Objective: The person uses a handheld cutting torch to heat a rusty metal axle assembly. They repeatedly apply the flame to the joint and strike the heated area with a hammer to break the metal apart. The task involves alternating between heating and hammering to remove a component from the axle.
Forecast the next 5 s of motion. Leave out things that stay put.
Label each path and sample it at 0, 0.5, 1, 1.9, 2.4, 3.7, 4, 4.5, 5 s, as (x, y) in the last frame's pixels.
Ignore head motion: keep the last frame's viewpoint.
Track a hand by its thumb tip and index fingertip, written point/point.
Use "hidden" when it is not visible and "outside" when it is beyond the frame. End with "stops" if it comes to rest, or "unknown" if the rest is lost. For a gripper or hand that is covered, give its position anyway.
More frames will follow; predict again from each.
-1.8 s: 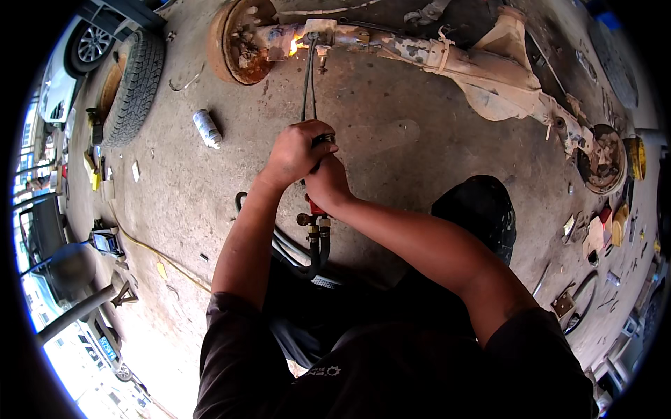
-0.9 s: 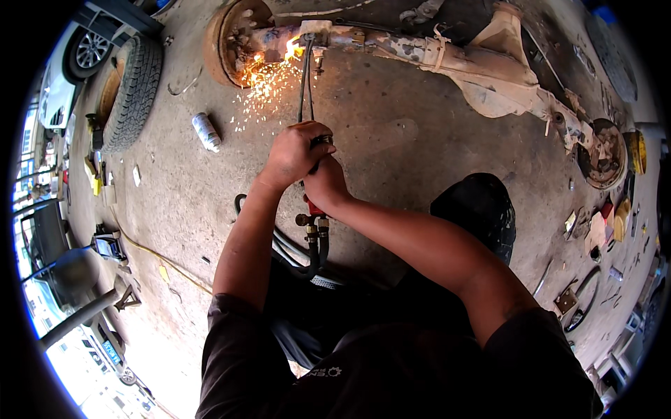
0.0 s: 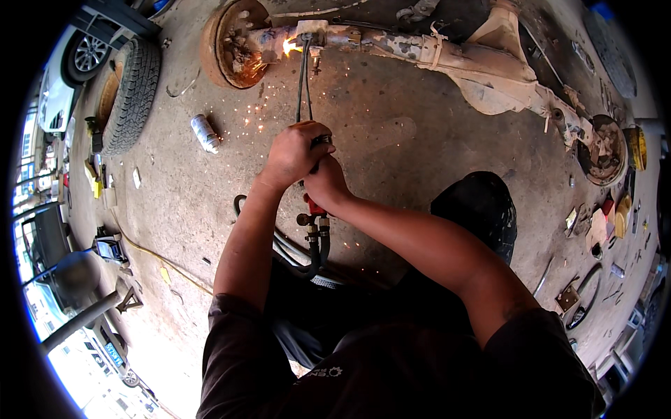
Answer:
red-handled cutting torch: (311, 153) (311, 153) (312, 152) (312, 152) (313, 152) (314, 151) (314, 151) (312, 146) (322, 134)
left hand: (331, 149)/(326, 136) (331, 149)/(327, 137) (331, 150)/(327, 136) (333, 149)/(327, 137) (332, 149)/(327, 138) (332, 148)/(328, 137) (332, 147)/(328, 136) (331, 141)/(329, 135) (344, 129)/(341, 117)
right hand: (302, 162)/(304, 168) (302, 162)/(303, 172) (302, 164)/(305, 171) (302, 165)/(306, 171) (303, 165)/(306, 171) (307, 163)/(308, 170) (307, 162)/(308, 170) (308, 161)/(310, 168) (312, 149)/(315, 148)

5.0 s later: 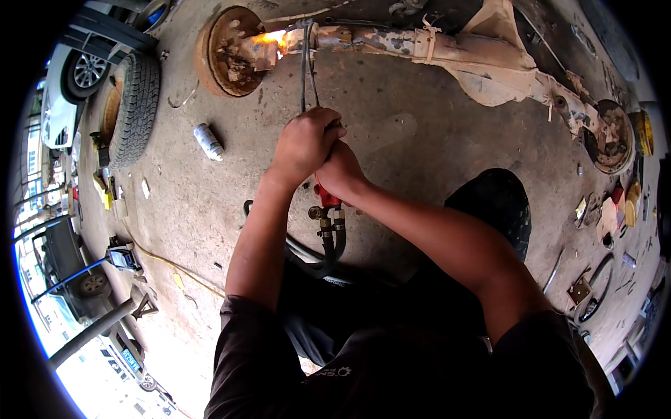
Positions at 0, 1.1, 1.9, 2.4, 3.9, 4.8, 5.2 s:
left hand: (339, 132)/(336, 121) (348, 119)/(340, 113) (342, 122)/(337, 113) stops
right hand: (310, 153)/(313, 152) (321, 144)/(318, 145) (320, 146)/(317, 148) (321, 143)/(322, 147) stops

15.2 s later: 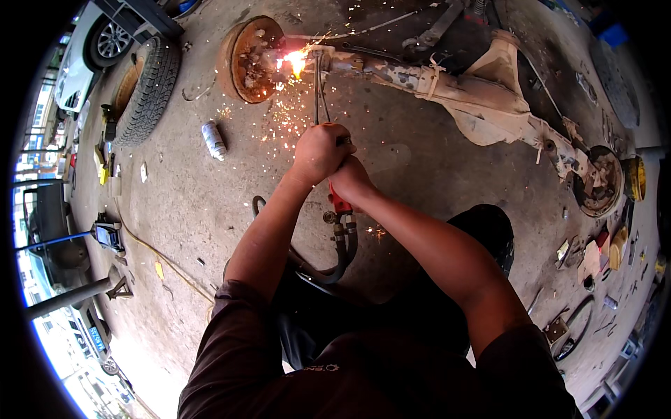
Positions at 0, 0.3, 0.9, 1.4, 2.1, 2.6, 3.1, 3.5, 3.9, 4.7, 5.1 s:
red-handled cutting torch: (329, 150) (331, 148) (333, 146) (337, 145) (340, 149) (338, 151) (333, 154) (330, 155) (330, 155) (331, 170) (323, 197)
left hand: (351, 150)/(344, 140) (353, 148)/(345, 138) (358, 144)/(350, 136) (361, 141)/(354, 132) (361, 144)/(355, 134) (359, 148)/(353, 138) (354, 151)/(348, 141) (351, 151)/(346, 141) (351, 151)/(344, 140) (347, 168)/(347, 160) (342, 190)/(344, 180)
right hand: (326, 163)/(326, 167) (326, 162)/(328, 166) (330, 160)/(334, 163) (335, 159)/(340, 160) (338, 161)/(343, 162) (338, 165)/(341, 168) (333, 166)/(337, 170) (329, 166)/(333, 171) (329, 167)/(333, 170) (328, 185)/(335, 186) (316, 212)/(321, 211)

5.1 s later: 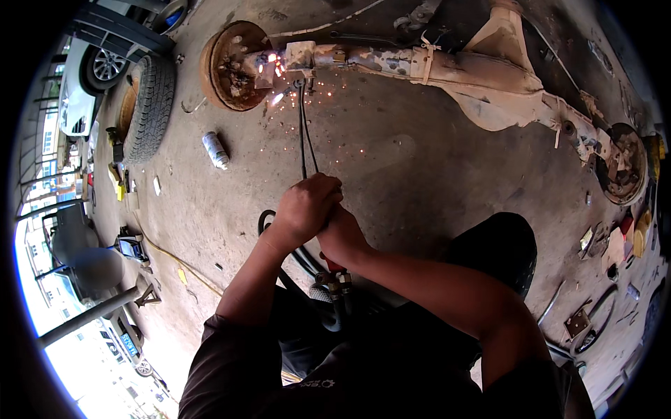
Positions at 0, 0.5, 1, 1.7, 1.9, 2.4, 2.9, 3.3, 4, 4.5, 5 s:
red-handled cutting torch: (318, 204) (327, 198) (371, 125) (354, 140) (346, 145) (338, 152) (337, 158) (316, 168) (371, 163) (434, 280) (449, 297)
hammer with orange and black handle: hidden hidden hidden hidden hidden hidden hidden (532, 371) (532, 371) (532, 371) (511, 371)
left hand: (336, 197)/(337, 185) (342, 189)/(338, 172) (327, 212)/(325, 211) (369, 317)/(360, 291) (375, 320)/(366, 292) (373, 325)/(371, 298) (364, 285)/(378, 266) (345, 276)/(349, 272) (379, 311)/(383, 296) (419, 374)/(417, 369) (438, 382)/(437, 380)
right hand: (313, 220)/(320, 217) (317, 215)/(319, 205) (359, 123)/(359, 135) (349, 133)/(348, 147) (345, 140)/(344, 153) (329, 155)/(333, 163) (330, 166)/(330, 165) (295, 195)/(308, 185) (429, 238)/(449, 225) (485, 374)/(483, 377) (496, 371)/(498, 374)

